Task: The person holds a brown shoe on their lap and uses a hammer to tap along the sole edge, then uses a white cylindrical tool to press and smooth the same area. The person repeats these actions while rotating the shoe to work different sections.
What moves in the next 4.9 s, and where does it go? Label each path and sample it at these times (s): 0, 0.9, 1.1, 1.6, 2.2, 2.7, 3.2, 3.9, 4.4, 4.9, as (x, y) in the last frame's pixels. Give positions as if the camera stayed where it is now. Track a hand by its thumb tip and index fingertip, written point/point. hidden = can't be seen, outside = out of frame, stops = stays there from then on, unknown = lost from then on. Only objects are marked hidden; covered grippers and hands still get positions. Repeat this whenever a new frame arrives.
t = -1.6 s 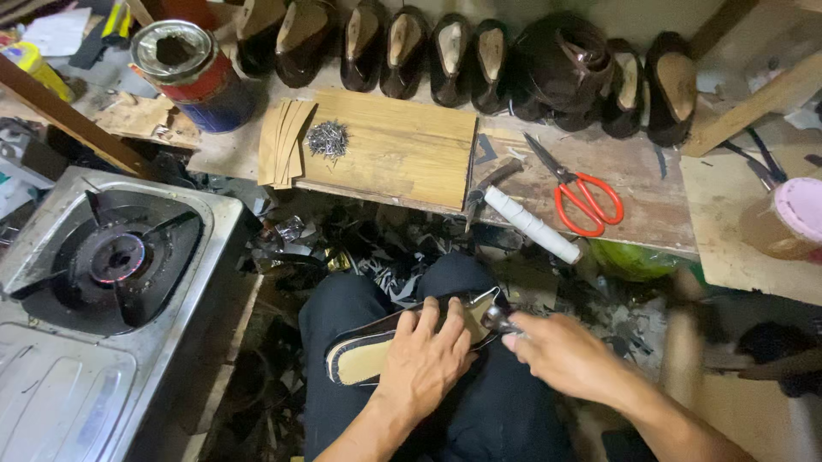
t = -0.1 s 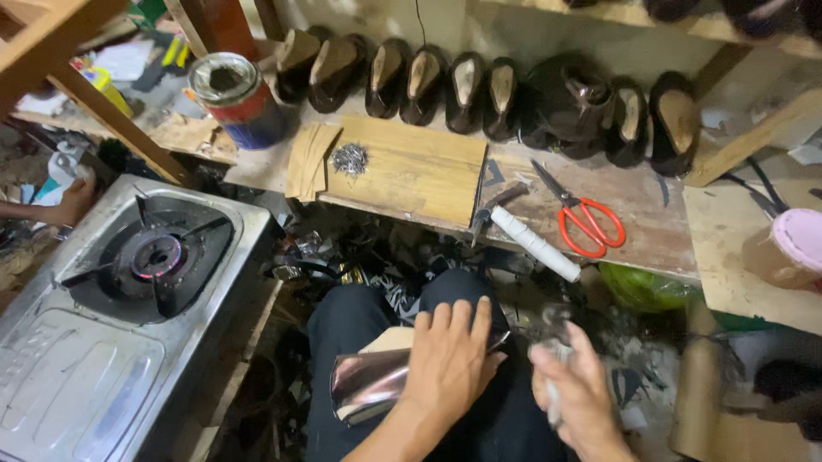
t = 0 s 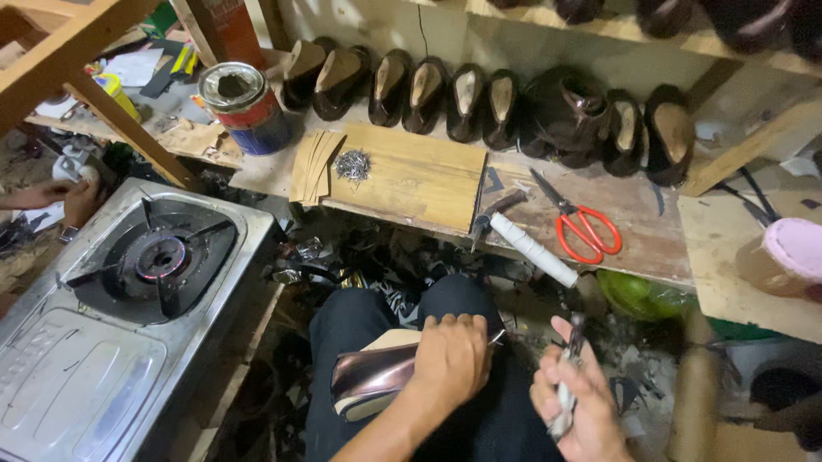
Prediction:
brown shoe on a last: (401, 370) (417, 327) (427, 338) (429, 338) (423, 322) (425, 317) (417, 308) (428, 307) (425, 308) (419, 307)
pincers with white handles: (566, 375) (425, 408) (444, 424) (433, 407) (423, 392) (442, 393) (431, 365) (433, 364) (443, 366) (419, 355)
left hand: (489, 350)/(476, 330) (383, 392)/(374, 363) (394, 413)/(390, 383) (392, 407)/(387, 372) (390, 395)/(389, 353) (396, 377)/(393, 341) (379, 356)/(379, 330) (403, 341)/(400, 315) (389, 353)/(382, 309) (385, 360)/(380, 303)
right hand: (553, 371)/(554, 327) (427, 423)/(412, 402) (445, 440)/(432, 423) (442, 434)/(435, 392) (439, 417)/(437, 383) (449, 402)/(438, 393) (425, 375)/(421, 353) (444, 380)/(446, 369) (436, 376)/(443, 372) (430, 371)/(438, 363)

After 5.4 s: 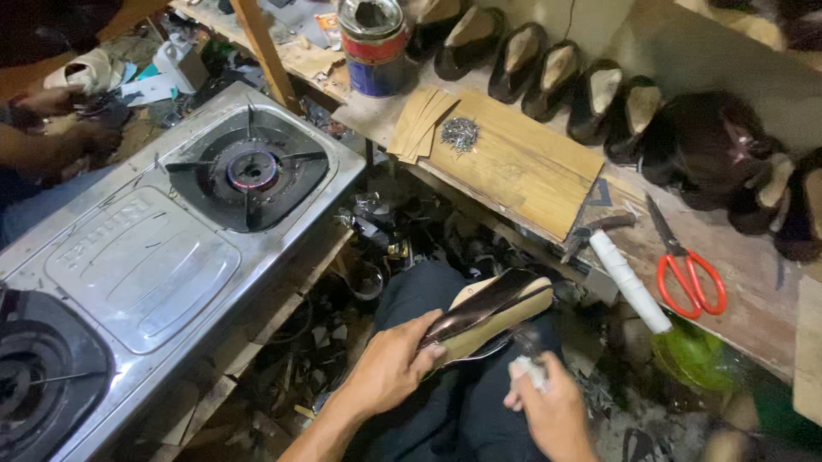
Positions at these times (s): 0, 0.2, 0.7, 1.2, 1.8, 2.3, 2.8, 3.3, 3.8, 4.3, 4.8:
brown shoe on a last: (480, 318) (485, 347) (510, 425) (501, 437) (505, 450) (515, 435) (529, 434) (575, 430) (510, 390) (298, 189) (287, 167)
pincers with white handles: (528, 363) (599, 372) (576, 460) outside hidden hidden hidden hidden hidden hidden hidden
left hand: (440, 347)/(437, 308) (429, 373)/(433, 341) (418, 431)/(438, 406) (479, 442)/(489, 378) outside/(525, 379) (517, 459)/(530, 370) outside/(533, 373) outside/(493, 399) (415, 374)/(444, 346) (430, 385)/(398, 337) (419, 358)/(406, 328)
right hand: (516, 370)/(518, 370) (582, 369)/(575, 368) (546, 458)/(563, 409) outside/(525, 376) outside/(511, 404) (505, 455)/(514, 393) outside/(535, 386) outside/(644, 395) (569, 415)/(567, 384) (337, 216)/(343, 182) (307, 176)/(318, 152)

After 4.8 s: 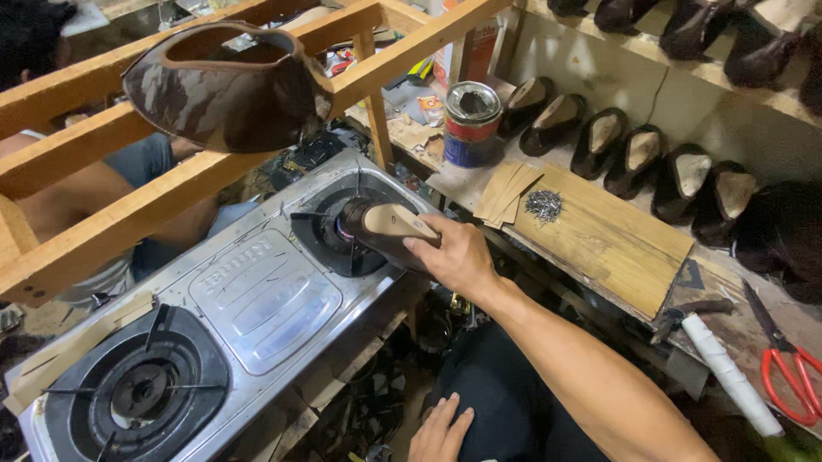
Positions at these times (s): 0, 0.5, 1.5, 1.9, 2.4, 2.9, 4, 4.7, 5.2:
brown shoe on a last: (392, 231) (465, 434) outside outside outside (563, 459) outside outside outside
pincers with white handles: hidden hidden outside outside outside (619, 304) outside outside outside
left hand: (490, 429)/(476, 394) (459, 430)/(470, 376) outside/(599, 452) outside/(602, 446) outside/(583, 434) (577, 452)/(565, 410) outside/(614, 427) outside/(619, 431) (613, 458)/(609, 430)
right hand: (409, 241)/(417, 219) outside/(557, 437) outside outside outside (615, 308)/(615, 321) outside/(640, 444) outside outside

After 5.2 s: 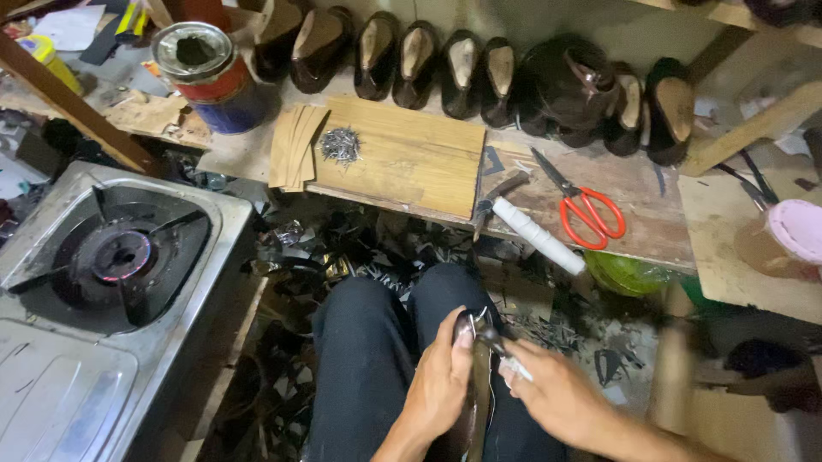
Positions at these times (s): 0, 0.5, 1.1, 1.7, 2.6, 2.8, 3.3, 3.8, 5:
brown shoe on a last: (475, 388) (471, 385) (479, 396) (486, 401) (494, 405) (487, 402) (492, 407) (490, 403) (487, 422)
pincers with white handles: (506, 357) (496, 349) (490, 336) (506, 317) (516, 365) (503, 368) (520, 371) (506, 373) (501, 386)
left hand: (465, 337)/(461, 313) (461, 331)/(464, 302) (465, 343)/(470, 316) (480, 356)/(477, 322) (487, 359)/(487, 322) (479, 349)/(479, 322) (490, 350)/(483, 325) (481, 343)/(477, 321) (481, 372)/(481, 341)
right hand: (505, 373)/(492, 343) (503, 370)/(493, 324) (484, 347)/(483, 303) (502, 335)/(500, 314) (533, 393)/(520, 343) (512, 385)/(512, 345) (533, 397)/(511, 348) (512, 387)/(507, 344) (512, 413)/(512, 374)

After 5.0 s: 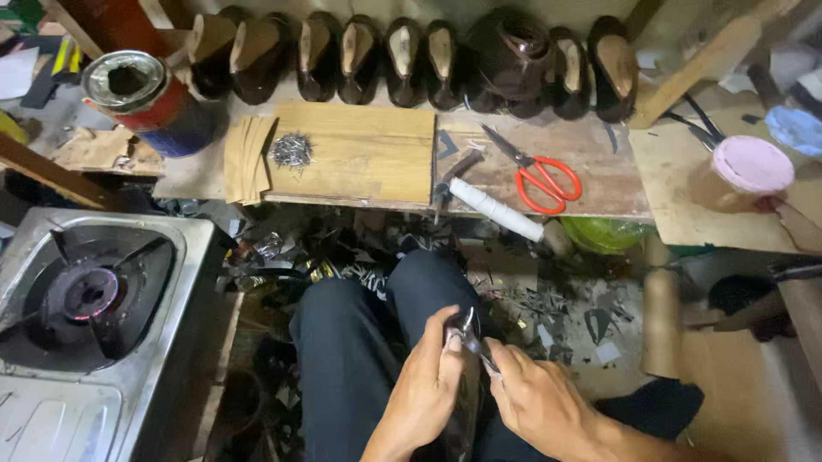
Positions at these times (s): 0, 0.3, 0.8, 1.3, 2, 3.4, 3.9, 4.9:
brown shoe on a last: (466, 390) (477, 392) (471, 392) (442, 386) (450, 402) (414, 327) (426, 338) (427, 345)
pincers with white handles: (483, 355) (503, 369) (492, 370) (460, 372) (490, 386) (370, 138) (381, 141) (381, 141)
hammer with white wrapped handle: (484, 204) (484, 204) (484, 204) (484, 204) (484, 204) hidden (465, 190) (469, 298)
left hand: (453, 343)/(453, 314) (468, 352)/(459, 317) (461, 364)/(449, 318) (421, 362)/(420, 318) (426, 372)/(427, 332) (390, 294)/(396, 281) (398, 281)/(422, 275) (369, 271)/(417, 270)
right hand: (494, 378)/(489, 342) (509, 390)/(490, 356) (505, 393)/(497, 365) (479, 401)/(472, 359) (487, 395)/(507, 405) (352, 149)/(360, 114) (475, 202)/(464, 176) (452, 327)/(454, 310)

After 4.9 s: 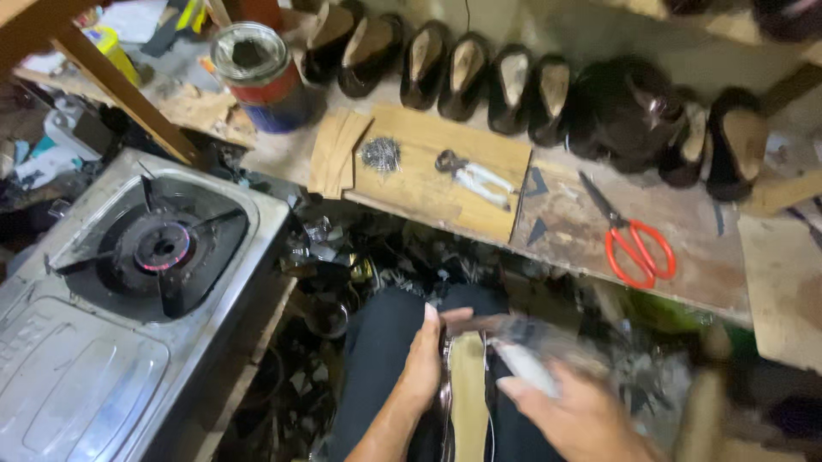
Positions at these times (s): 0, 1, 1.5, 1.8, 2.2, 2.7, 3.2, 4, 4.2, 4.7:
brown shoe on a last: (467, 398) (467, 396) (465, 398) (465, 398) (465, 394) (467, 387) (467, 366) (464, 340) (467, 343) (469, 392)
pincers with white handles: (473, 176) (473, 176) (473, 176) (473, 176) (473, 176) (473, 176) (473, 176) (516, 133) (608, 210) (556, 373)
hammer with white wrapped handle: (529, 367) (588, 427) (500, 360) (501, 359) (502, 390) (573, 230) (575, 206) stops
left hand: (426, 303)/(472, 313) (421, 307)/(469, 309) (419, 307)/(468, 308) (418, 308)/(468, 308) (417, 305)/(465, 305) (450, 315)/(472, 308) (447, 305)/(468, 304) (450, 294)/(469, 294) (450, 292)/(468, 288) (429, 348)/(463, 333)
right hand: (502, 390)/(505, 370) (547, 449)/(534, 396) (501, 375)/(499, 347) (509, 371)/(519, 341) (517, 410)/(520, 373) (566, 252)/(582, 210) (494, 200)/(498, 171) (529, 154)/(540, 139) (639, 195)/(637, 189) (550, 405)/(527, 358)

